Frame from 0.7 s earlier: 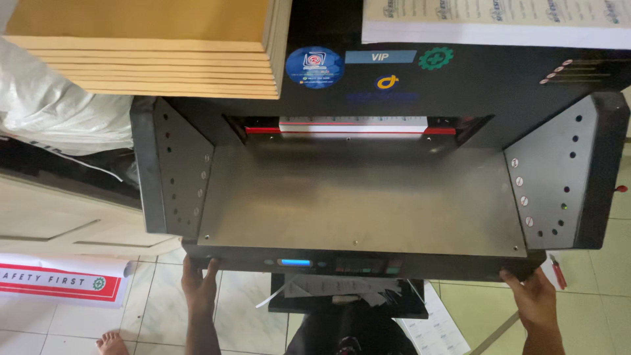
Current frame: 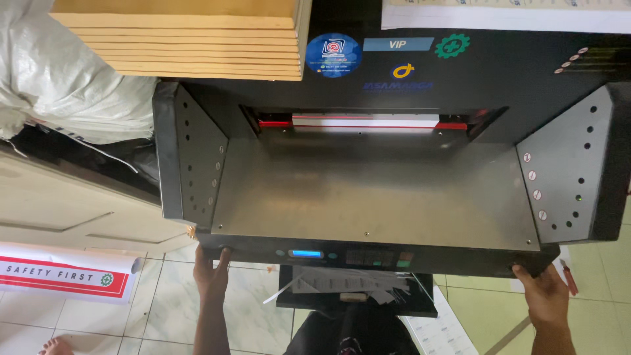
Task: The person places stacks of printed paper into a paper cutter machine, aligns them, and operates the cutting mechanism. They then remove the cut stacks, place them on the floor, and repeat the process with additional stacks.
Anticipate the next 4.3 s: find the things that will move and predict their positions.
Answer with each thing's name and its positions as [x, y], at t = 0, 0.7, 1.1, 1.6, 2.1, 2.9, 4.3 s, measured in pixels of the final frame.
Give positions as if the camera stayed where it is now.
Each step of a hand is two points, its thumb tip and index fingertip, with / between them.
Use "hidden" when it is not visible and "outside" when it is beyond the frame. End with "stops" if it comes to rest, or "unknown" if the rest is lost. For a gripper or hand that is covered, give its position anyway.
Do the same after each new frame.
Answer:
left hand: [227, 255]/[213, 243] [227, 256]/[214, 244] [227, 255]/[214, 243] [227, 255]/[214, 243] [226, 259]/[216, 241] [225, 253]/[214, 243] [288, 245]/[270, 225]
right hand: [518, 271]/[529, 258] [517, 271]/[529, 257] [516, 270]/[529, 258] [517, 271]/[528, 258] [516, 275]/[529, 257] [540, 270]/[539, 259] [500, 261]/[492, 263]

